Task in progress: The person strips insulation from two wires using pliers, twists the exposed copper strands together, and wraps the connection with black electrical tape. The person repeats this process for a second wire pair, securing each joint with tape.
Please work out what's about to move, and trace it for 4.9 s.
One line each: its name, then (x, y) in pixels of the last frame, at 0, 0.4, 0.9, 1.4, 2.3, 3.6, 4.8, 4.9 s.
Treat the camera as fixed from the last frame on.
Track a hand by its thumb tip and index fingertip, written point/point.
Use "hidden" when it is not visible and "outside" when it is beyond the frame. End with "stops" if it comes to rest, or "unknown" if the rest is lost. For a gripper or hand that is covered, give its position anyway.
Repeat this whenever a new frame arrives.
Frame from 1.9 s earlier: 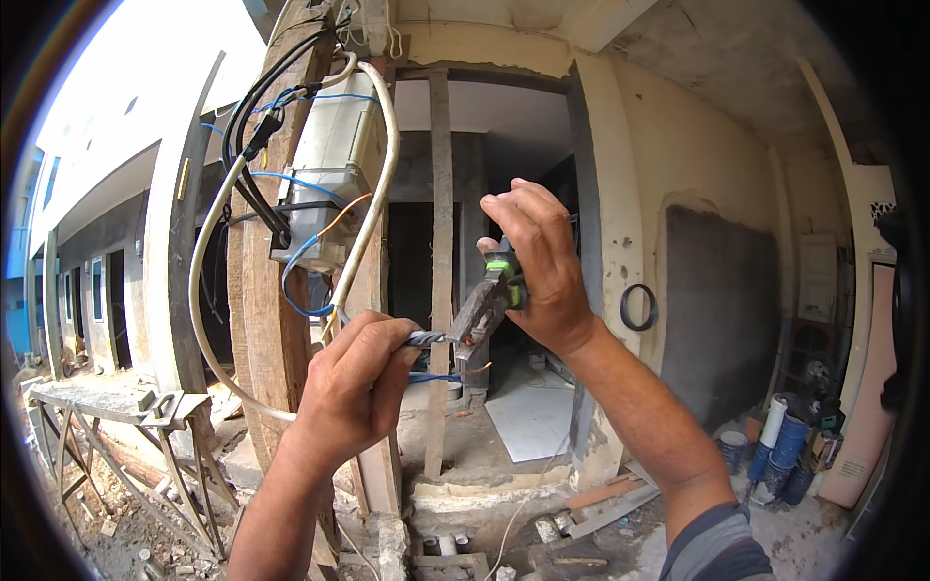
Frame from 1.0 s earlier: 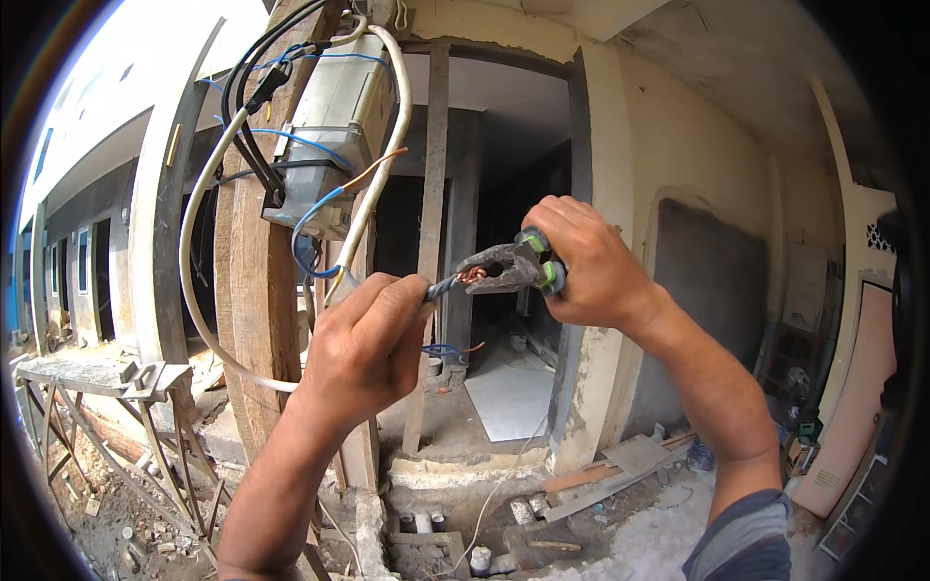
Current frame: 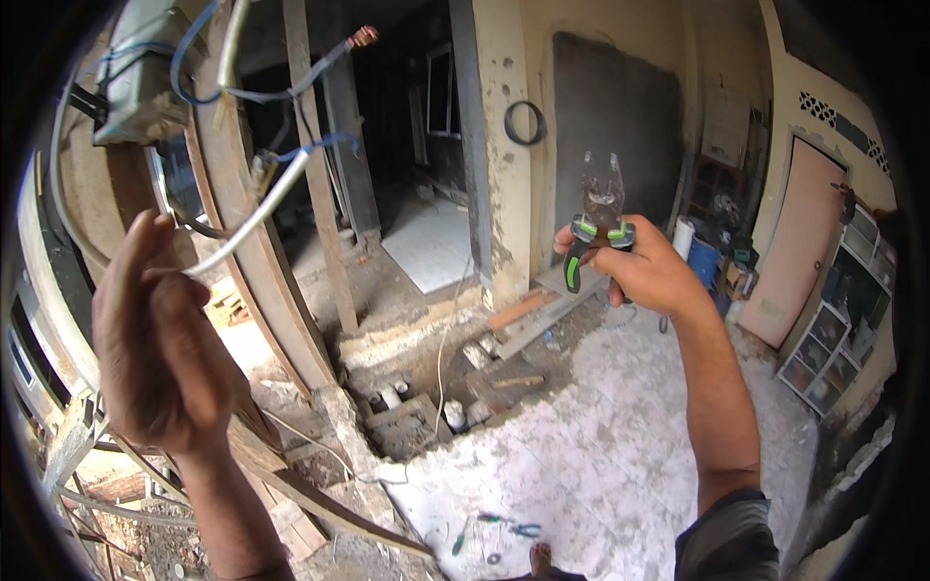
green and black pliers: (602, 221) (593, 493) (537, 553) (512, 534) (512, 534) hidden hidden hidden
black electrical tape roll: (494, 558) (494, 558) (494, 558) (494, 565) hidden (356, 56) (361, 116) (359, 97)
twisted gray and black wire pair: (337, 52) hidden hidden hidden hidden (321, 76) (336, 75) (336, 72)
left hand: (153, 287)/(137, 229) (416, 562)/(415, 555) outside outside (513, 550)/(509, 547) (300, 116)/(276, 69) (313, 103)/(310, 85) (312, 104)/(309, 87)
right hand: (596, 260)/(567, 243) (584, 509)/(584, 511) (537, 575)/(546, 564) outside/(495, 572) (525, 556)/(523, 550) (370, 76)/(366, 61) (395, 117)/(369, 106) (404, 96)/(364, 86)

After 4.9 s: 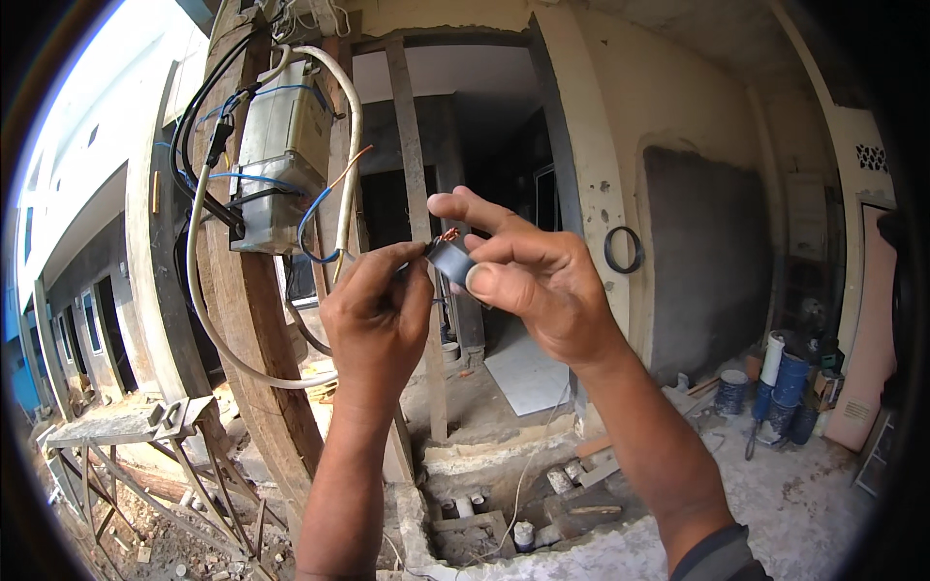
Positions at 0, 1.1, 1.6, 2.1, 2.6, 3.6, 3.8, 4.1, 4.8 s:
black electrical tape roll: (453, 264) (465, 263) (456, 227) (444, 196) (472, 205) (431, 207) (458, 253) (404, 229) (404, 228)
twisted gray and black wire pair: (433, 245) (429, 244) (427, 245) (421, 246) (416, 247) (420, 246) (420, 245) (415, 249) (405, 258)
left hand: (416, 265)/(413, 250) (412, 260)/(413, 244) (409, 261)/(409, 246) (404, 262)/(404, 247) (399, 265)/(400, 249) (402, 265)/(402, 250) (402, 266)/(402, 249) (402, 270)/(403, 254) (405, 270)/(392, 269)
right hand: (479, 285)/(452, 269) (476, 285)/(465, 262) (472, 264)/(464, 234) (455, 242)/(447, 208) (510, 206)/(473, 195) (452, 256)/(441, 224) (455, 287)/(467, 266) (419, 263)/(416, 250) (423, 257)/(413, 243)

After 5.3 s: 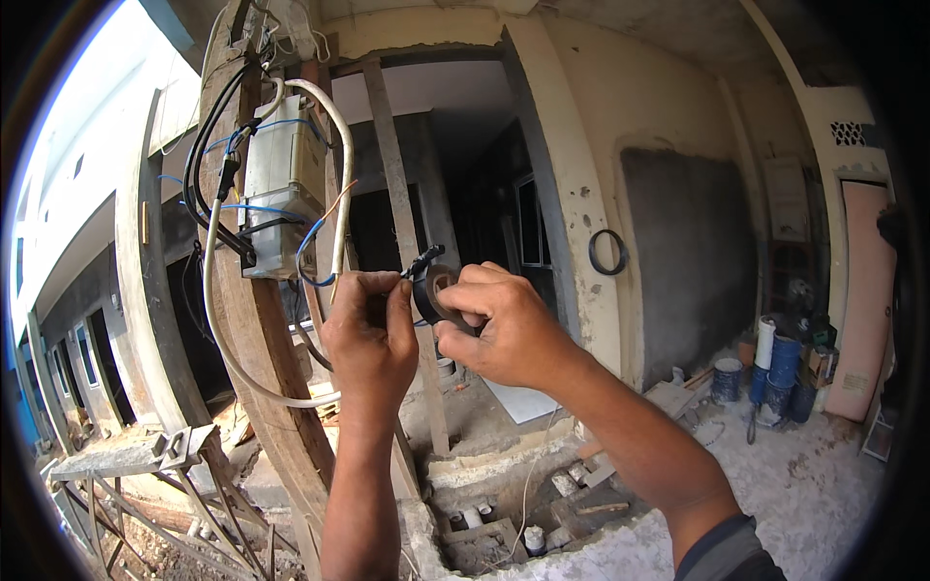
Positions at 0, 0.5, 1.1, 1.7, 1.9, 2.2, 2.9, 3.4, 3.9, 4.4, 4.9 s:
black electrical tape roll: (436, 295) (401, 243) (426, 232) (436, 236) (459, 275) (452, 229) (435, 251) (397, 250) (427, 275) (388, 247) (446, 297)
twisted gray and black wire pair: (417, 266) (411, 272) (422, 268) (417, 270) (418, 273) (416, 272) (415, 273) (403, 280) (391, 286) (407, 274) (421, 273)
left hand: (399, 286)/(392, 286) (402, 286)/(390, 274) (411, 284)/(407, 271) (405, 281)/(402, 275) (406, 284)/(403, 277) (404, 285)/(401, 278) (402, 286)/(403, 274) (412, 291)/(400, 285) (403, 285)/(399, 268) (409, 295)/(394, 286) (409, 279)/(408, 264)
right hand: (437, 332)/(447, 320) (446, 286)/(424, 253) (444, 274)/(429, 237) (448, 276)/(442, 252) (470, 274)/(455, 277) (457, 265)/(446, 245) (447, 289)/(439, 268) (444, 262)/(400, 245) (430, 310)/(437, 289) (432, 277)/(400, 253) (422, 307)/(437, 280)

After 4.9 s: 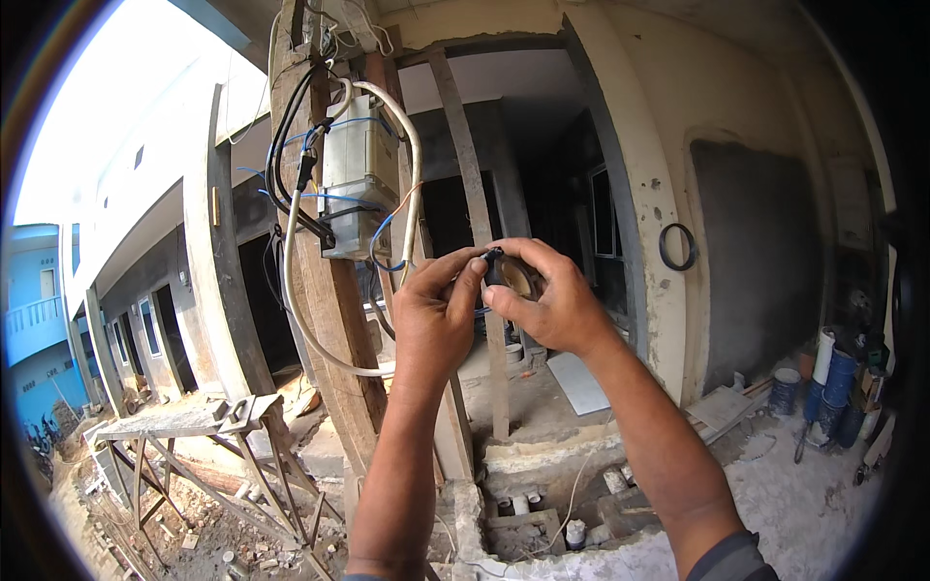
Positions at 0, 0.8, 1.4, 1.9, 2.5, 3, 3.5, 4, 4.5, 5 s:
black electrical tape roll: (509, 282) (594, 527) outside outside outside outside outside hidden hidden hidden
twisted gray and black wire pair: (487, 259) (476, 244) hidden hidden hidden hidden hidden hidden (501, 237) (501, 237)
left hand: (476, 264)/(476, 251) (475, 254)/(464, 232) outside outside outside outside outside outside outside outside
right hand: (485, 289)/(501, 266) (577, 534)/(580, 530) outside outside outside outside outside outside outside outside

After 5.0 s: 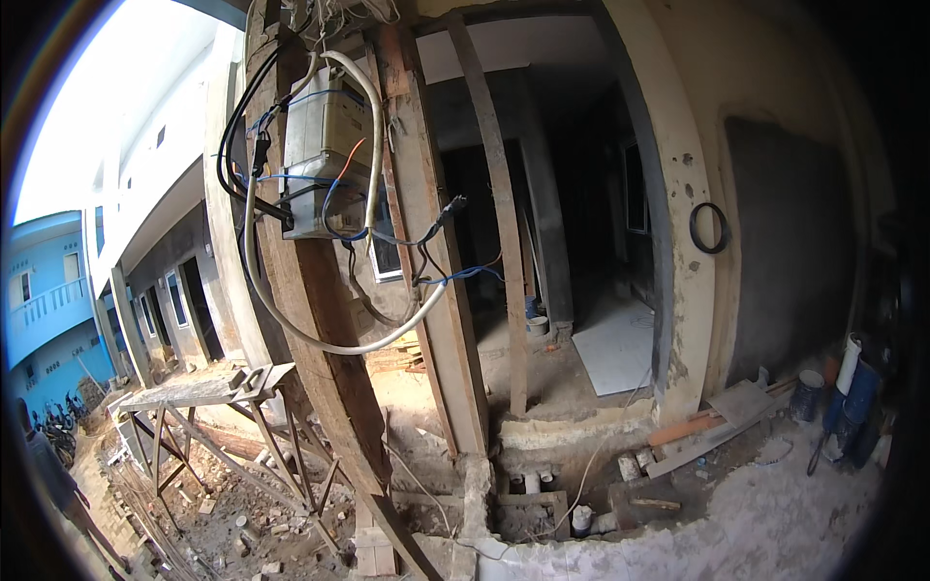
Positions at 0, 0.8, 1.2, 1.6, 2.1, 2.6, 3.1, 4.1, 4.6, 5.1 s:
green and black pliers: hidden hidden outside outside outside hidden hidden (520, 350) (495, 320) (490, 323)
twisted gray and black wire pair: (443, 216) (443, 216) (443, 216) (443, 216) (443, 216) (452, 215) (410, 181) (403, 190) stops
white cable with blue and black wires: (465, 273) (465, 273) (465, 273) (465, 273) (465, 273) (465, 273) (441, 259) (451, 267) stops
left hand: outside (489, 550)/(492, 538) (396, 345)/(388, 329) (411, 295)/(391, 285) (414, 270)/(361, 261) (447, 251)/(438, 262) (400, 220)/(409, 265) (388, 228)/(403, 266) (387, 236)/(398, 276) (388, 244)/(401, 272)
right hand: outside outside outside outside outside outside outside (511, 369)/(507, 368) (485, 332)/(477, 334) (489, 339)/(482, 341)

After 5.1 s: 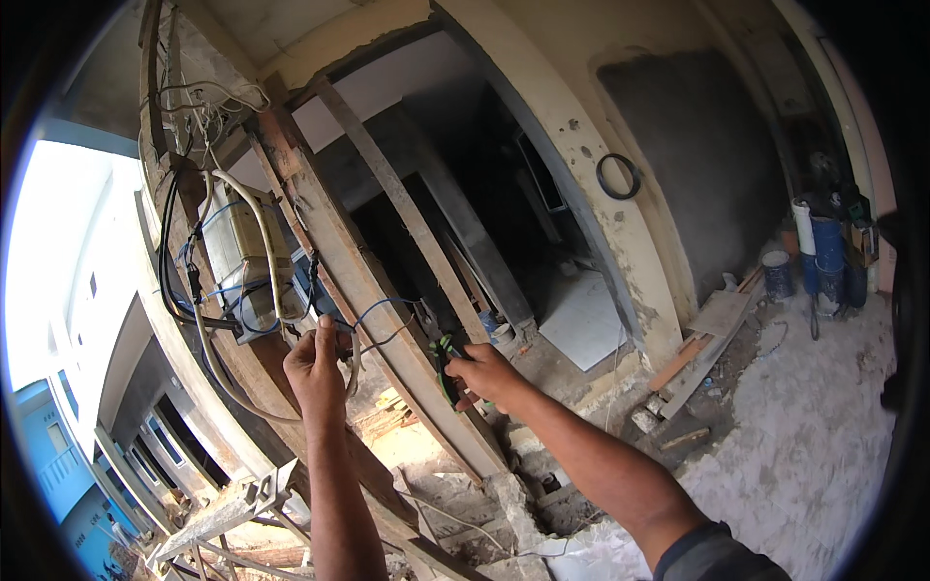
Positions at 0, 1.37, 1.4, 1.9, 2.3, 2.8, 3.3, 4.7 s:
green and black pliers: (443, 350) (451, 351) (449, 351) (447, 379) (474, 354) (465, 352) (463, 365) (450, 325)
twisted gray and black wire pair: (314, 272) (279, 298) stops
white cable with blue and black wires: (378, 320) (368, 328) (367, 328) (365, 336) (376, 337) (385, 335) (387, 341) (386, 350)
left hand: (324, 318)/(345, 337) (364, 357)/(339, 328) (365, 355)/(338, 329) (363, 351)/(344, 331) (366, 369)/(343, 346) (365, 361)/(357, 329) (378, 354)/(366, 339) (368, 373)/(372, 356)
right hand: (445, 364)/(441, 368) (455, 372)/(448, 368) (452, 374)/(445, 370) (452, 401)/(452, 402) (478, 377)/(481, 370) (473, 377)/(474, 371) (475, 389)/(472, 373) (489, 328)/(463, 298)

